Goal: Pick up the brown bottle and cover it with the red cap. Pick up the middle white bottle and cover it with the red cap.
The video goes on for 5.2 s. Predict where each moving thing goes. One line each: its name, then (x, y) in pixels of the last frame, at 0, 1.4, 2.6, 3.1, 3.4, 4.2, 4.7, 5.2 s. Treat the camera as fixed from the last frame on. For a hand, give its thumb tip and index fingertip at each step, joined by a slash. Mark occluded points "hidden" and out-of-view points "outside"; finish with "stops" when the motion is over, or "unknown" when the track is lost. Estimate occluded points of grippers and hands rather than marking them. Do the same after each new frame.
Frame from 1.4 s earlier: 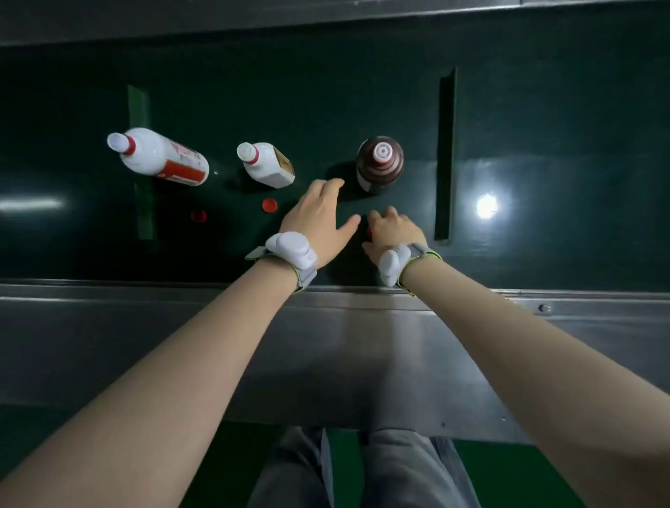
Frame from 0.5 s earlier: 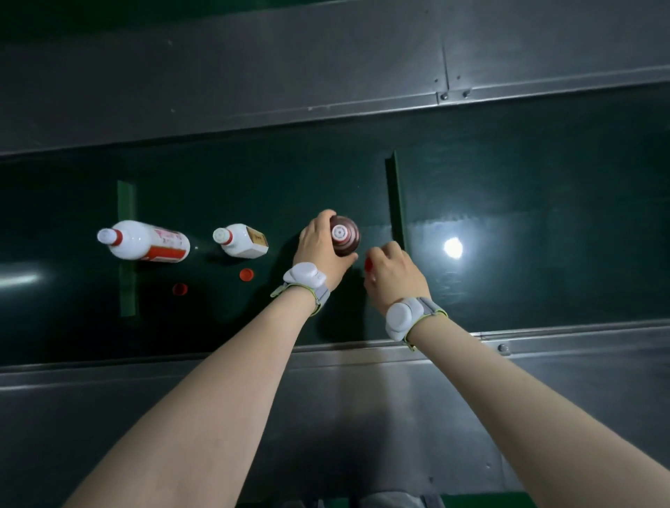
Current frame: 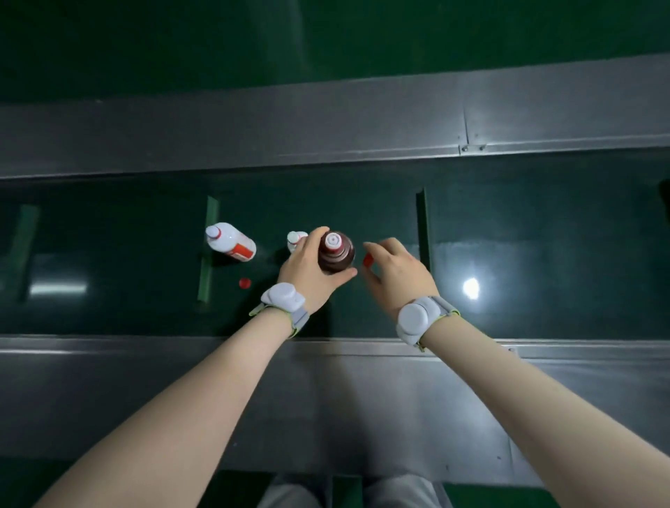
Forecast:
brown bottle: (336, 253) outside outside (167, 342) (252, 314) (372, 260) (387, 246) (389, 251)
dark red cap: (367, 261) outside hidden (135, 253) (247, 232) (379, 245) (388, 243) (395, 242)
left hand: (357, 269)/(328, 230) outside (25, 424)/outside (236, 350)/(181, 250) (307, 312)/(265, 236) (326, 272)/(322, 259) (320, 277)/(315, 272) (314, 279)/(308, 276)
right hand: (366, 263)/(368, 247) outside outside (45, 220)/(213, 269) (214, 238)/(263, 222) (391, 245)/(392, 245) (397, 239)/(399, 240) (392, 244)/(395, 237)

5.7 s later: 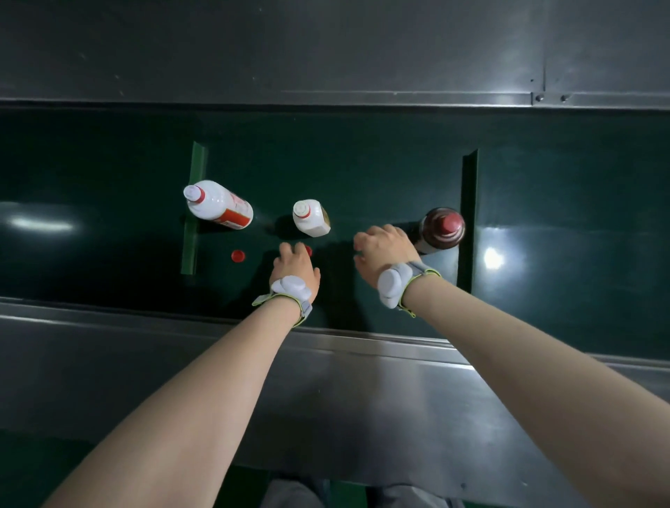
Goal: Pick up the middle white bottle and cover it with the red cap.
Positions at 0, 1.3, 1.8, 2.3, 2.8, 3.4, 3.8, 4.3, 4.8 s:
small white bottle with gold label: (311, 218) (311, 218) (311, 218) (318, 229) (256, 245) (160, 300) (134, 355) (152, 398) (193, 342)
bright red cap: (309, 250) hidden (355, 256) (349, 265) (195, 276) outside hidden hidden hidden
left hand: (315, 268)/(299, 254) (324, 283)/(316, 243) (318, 242)/(286, 209) (322, 248)/(301, 227) (232, 294)/(216, 251) (7, 445)/(19, 381) outside outside outside
right hand: (360, 252)/(362, 247) (310, 252)/(317, 270) (346, 255)/(354, 252) (339, 267)/(349, 255) (185, 288)/(196, 256) outside unknown

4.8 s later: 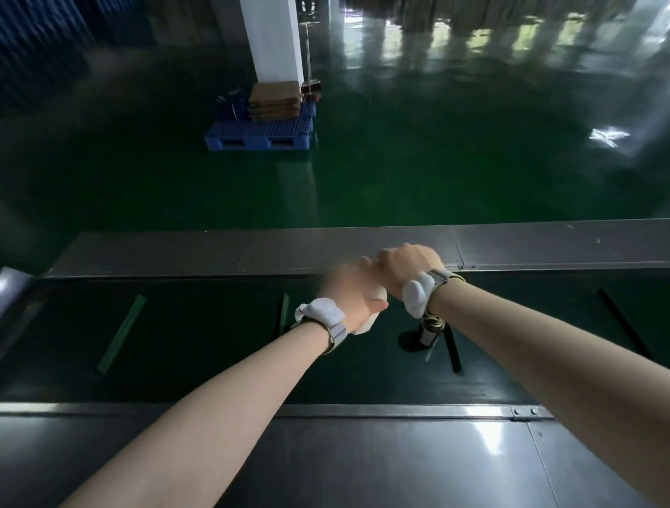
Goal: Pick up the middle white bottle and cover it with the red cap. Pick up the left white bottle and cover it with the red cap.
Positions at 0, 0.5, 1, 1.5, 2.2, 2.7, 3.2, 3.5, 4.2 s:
small white bottle with gold label: (372, 309) (378, 296) (376, 314) (374, 330) (380, 336) (364, 328) stops
bright red cap: hidden hidden (380, 287) (374, 312) hidden hidden (368, 313) stops
left hand: (386, 300)/(363, 280) (396, 296)/(378, 278) (388, 304)/(376, 288) (358, 318)/(353, 305) (321, 346)/(316, 338) (312, 343)/(306, 340) (308, 340)/(296, 337) (317, 354)/(309, 351) (314, 344)/(310, 338)
right hand: (365, 258)/(394, 270) (378, 255)/(406, 275) (376, 285)/(388, 282) (380, 314)/(382, 306) (387, 323)/(389, 320) (369, 315)/(372, 312) (331, 320)/(337, 317) (328, 346)/(332, 344) (313, 332)/(310, 344)

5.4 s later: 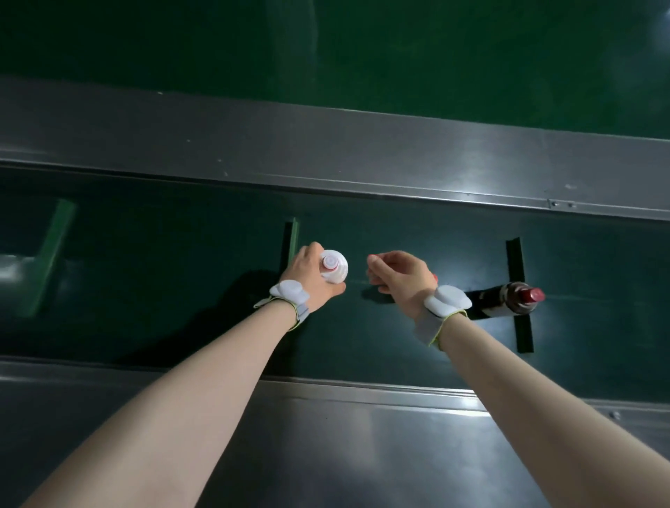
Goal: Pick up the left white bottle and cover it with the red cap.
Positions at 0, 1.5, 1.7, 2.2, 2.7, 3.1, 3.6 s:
tall white bottle with red label: (334, 267) (325, 265) (331, 259) (325, 283) (328, 281) (324, 271) (320, 285)
red cap: hidden hidden hidden hidden (333, 237) (333, 258) hidden
left hand: (344, 284)/(322, 262) (350, 293)/(322, 227) (359, 282)/(321, 221) (366, 282)/(317, 243) (368, 280)/(323, 260) (325, 290)/(308, 263) (293, 299)/(285, 283)
right hand: (370, 256)/(372, 265) (297, 205)/(370, 224) (316, 185)/(377, 245) (303, 204)/(364, 238) (308, 224)/(354, 253) (325, 251)/(344, 256) (328, 281)/(330, 269)

